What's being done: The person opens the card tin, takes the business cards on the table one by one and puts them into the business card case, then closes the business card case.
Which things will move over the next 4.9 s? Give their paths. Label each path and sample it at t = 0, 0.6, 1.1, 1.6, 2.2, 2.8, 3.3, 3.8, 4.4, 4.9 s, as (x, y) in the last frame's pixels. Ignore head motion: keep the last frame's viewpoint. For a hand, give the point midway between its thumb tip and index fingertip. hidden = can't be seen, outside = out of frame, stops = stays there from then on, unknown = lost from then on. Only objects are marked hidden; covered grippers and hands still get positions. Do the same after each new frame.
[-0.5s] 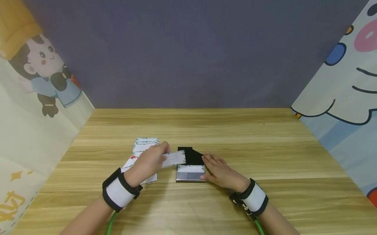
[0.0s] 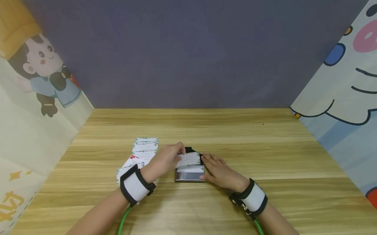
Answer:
white business card with green leaf border: (188, 159) (191, 164) (191, 165) (192, 169) stops
white business card with green leaf border: (127, 172) (127, 172) (127, 172) (127, 172) (127, 172) (133, 170) (137, 168) (135, 170) stops
left hand: (184, 157) (189, 160) (189, 164) (189, 169) (185, 165) (164, 163) (140, 168) (131, 176) stops

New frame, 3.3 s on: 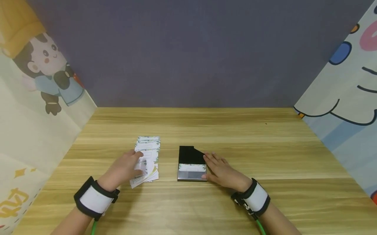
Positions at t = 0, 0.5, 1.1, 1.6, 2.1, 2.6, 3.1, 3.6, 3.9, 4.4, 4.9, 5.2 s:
white business card with green leaf border: (140, 167) (137, 169) (137, 169) (137, 169) (139, 166) (150, 160) (167, 157) (186, 158) (192, 161) (193, 163) stops
left hand: (142, 167) (133, 175) (132, 177) (134, 175) (135, 163) (147, 158) (165, 156) (185, 156) (192, 158) (194, 160) (194, 164) (193, 166)

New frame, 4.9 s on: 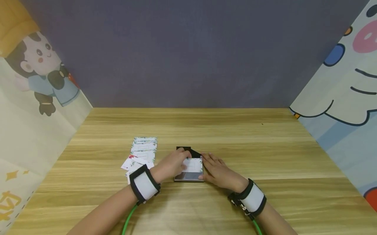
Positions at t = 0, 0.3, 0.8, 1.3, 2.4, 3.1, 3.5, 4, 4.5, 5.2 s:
white business card with yellow curve: hidden hidden hidden hidden (143, 172) (142, 172) (142, 172) (143, 169) (151, 164) (174, 161)
left hand: (190, 165) (190, 167) (190, 168) (180, 163) (142, 173) (139, 179) (139, 179) (140, 169) (148, 161) (170, 157)

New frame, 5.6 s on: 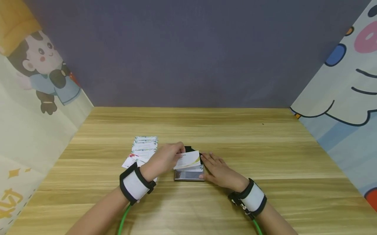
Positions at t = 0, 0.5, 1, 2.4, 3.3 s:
white business card with yellow curve: (187, 160) (190, 161) (190, 163) (190, 167) (190, 167)
white business card with yellow curve: (152, 178) (152, 178) (152, 178) (152, 178) (146, 172)
left hand: (184, 156) (189, 158) (190, 161) (174, 160) (143, 168)

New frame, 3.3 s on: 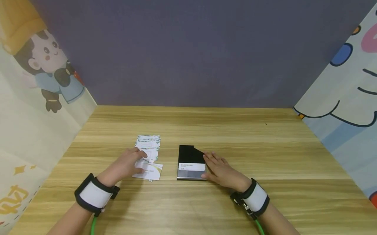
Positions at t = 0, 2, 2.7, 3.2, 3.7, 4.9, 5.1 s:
white business card with yellow curve: (148, 171) (154, 161) (173, 158) (187, 157) (192, 162) (193, 167) (193, 167)
left hand: (145, 167) (148, 157) (168, 154) (182, 153) (188, 157) (188, 167) (188, 167)

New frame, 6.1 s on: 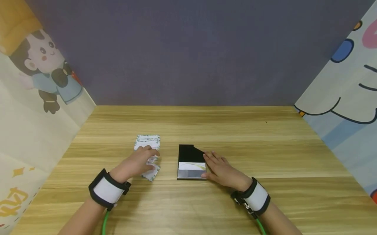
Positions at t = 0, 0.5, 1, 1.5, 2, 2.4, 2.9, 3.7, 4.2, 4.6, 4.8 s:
white business card with green leaf border: (150, 172) (147, 170) (147, 170) (146, 170) (145, 165) (153, 160) (163, 158) (183, 156) (192, 158) (192, 161) (192, 162)
left hand: (158, 163) (145, 171) (142, 170) (142, 171) (142, 163) (148, 156) (160, 154) (180, 152) (189, 154) (190, 157) (191, 159)

